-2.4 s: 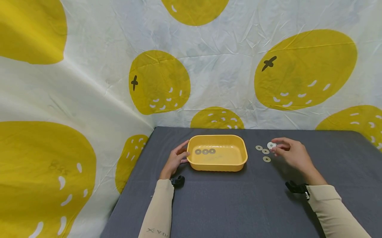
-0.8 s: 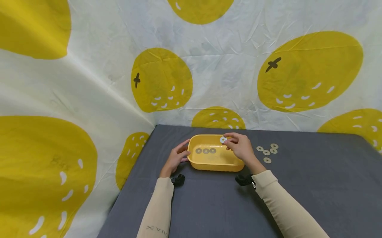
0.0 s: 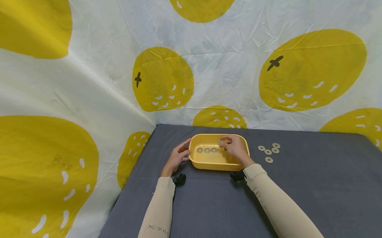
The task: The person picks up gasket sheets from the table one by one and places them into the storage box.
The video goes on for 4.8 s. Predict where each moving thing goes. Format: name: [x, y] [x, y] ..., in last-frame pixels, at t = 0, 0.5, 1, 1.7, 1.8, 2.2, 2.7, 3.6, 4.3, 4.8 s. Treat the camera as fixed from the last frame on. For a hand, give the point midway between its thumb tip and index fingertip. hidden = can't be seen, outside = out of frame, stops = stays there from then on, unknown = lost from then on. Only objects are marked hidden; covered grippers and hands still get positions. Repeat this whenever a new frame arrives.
right hand: [225, 142] [225, 147] [225, 149] [225, 144] [225, 139] [247, 136] [274, 152] [274, 161] stops

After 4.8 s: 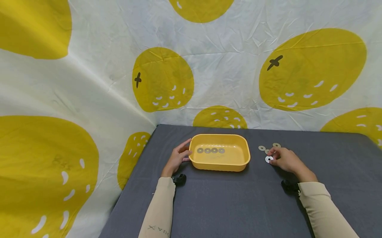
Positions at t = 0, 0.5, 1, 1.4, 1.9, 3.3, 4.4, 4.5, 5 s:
flat metal ring gasket: [269, 159] [269, 159] [265, 153] [262, 148] [257, 143] [228, 143] [227, 149] stops
right hand: [274, 161] [273, 160] [270, 152] [268, 148] [262, 144] [232, 143] [230, 148] stops

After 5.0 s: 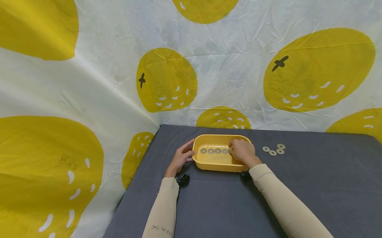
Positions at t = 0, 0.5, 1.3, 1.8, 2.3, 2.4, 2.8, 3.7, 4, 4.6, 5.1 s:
flat metal ring gasket: [273, 153] [273, 153] [273, 153] [273, 153] [273, 153] [273, 153] [273, 153] [272, 154] [273, 153] [273, 154] [268, 145]
right hand: [234, 150] [235, 154] [233, 143] [249, 137] [270, 142] [272, 144] [277, 152] [278, 154] [279, 154] [276, 153] [273, 145]

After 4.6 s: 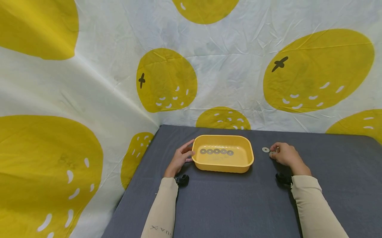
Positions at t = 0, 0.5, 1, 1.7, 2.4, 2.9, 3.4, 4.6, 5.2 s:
flat metal ring gasket: [272, 154] [268, 144] [259, 140] [238, 144] [221, 151] [210, 152] [206, 151] [205, 157] [204, 157]
right hand: [276, 154] [272, 145] [263, 140] [242, 145] [225, 152] [214, 151] [210, 151] [210, 156] [212, 144]

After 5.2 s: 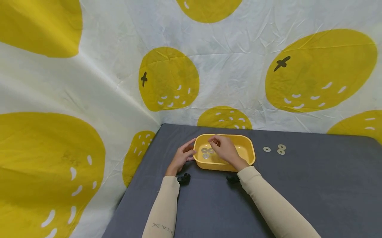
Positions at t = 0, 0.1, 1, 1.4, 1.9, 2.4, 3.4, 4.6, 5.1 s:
flat metal ring gasket: [267, 149] [267, 149] [267, 149] [267, 149] [266, 148] [267, 148] [264, 146] [237, 135] [227, 140]
right hand: [213, 143] [218, 143] [271, 143] [272, 148] [271, 149] [273, 150] [269, 144] [242, 136] [231, 139]

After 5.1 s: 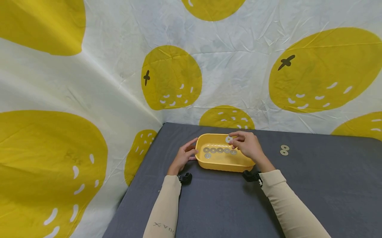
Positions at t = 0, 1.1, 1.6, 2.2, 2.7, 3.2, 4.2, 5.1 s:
flat metal ring gasket: [229, 139] [218, 155] stops
right hand: [234, 139] [222, 152] [221, 155] [222, 149] [241, 134] [282, 138] [290, 146] [293, 148]

